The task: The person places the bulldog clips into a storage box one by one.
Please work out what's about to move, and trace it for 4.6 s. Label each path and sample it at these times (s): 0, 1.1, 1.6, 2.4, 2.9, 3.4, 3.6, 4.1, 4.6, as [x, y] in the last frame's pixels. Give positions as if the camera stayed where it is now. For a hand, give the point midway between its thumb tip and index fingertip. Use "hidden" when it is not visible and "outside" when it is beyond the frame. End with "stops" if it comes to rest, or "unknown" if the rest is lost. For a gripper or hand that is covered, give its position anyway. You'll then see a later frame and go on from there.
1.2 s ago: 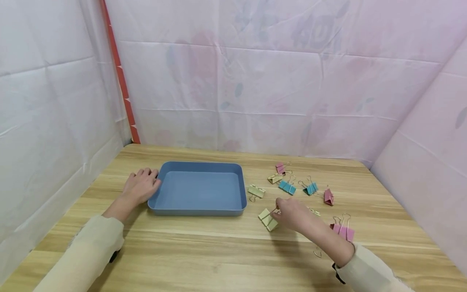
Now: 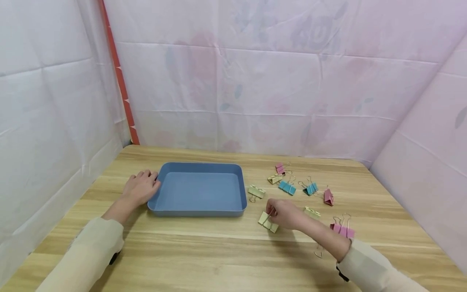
yellow bulldog clip: [269, 222] [265, 221] [265, 221] [265, 215] [263, 210] [256, 204] [254, 202] [246, 198] [238, 196]
right hand: [277, 220] [278, 223] [277, 220] [277, 214] [276, 208] [270, 203] [267, 201] [259, 197] [252, 194]

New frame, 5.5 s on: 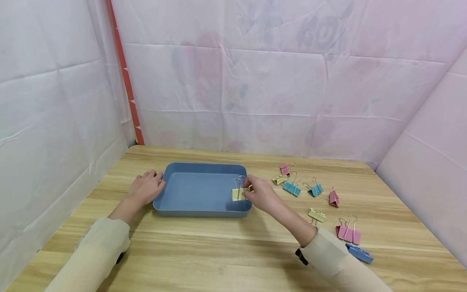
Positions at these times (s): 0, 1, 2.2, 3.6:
yellow bulldog clip: [239, 194] [232, 199] [232, 205] [232, 205]
right hand: [251, 193] [243, 198] [243, 195] unknown

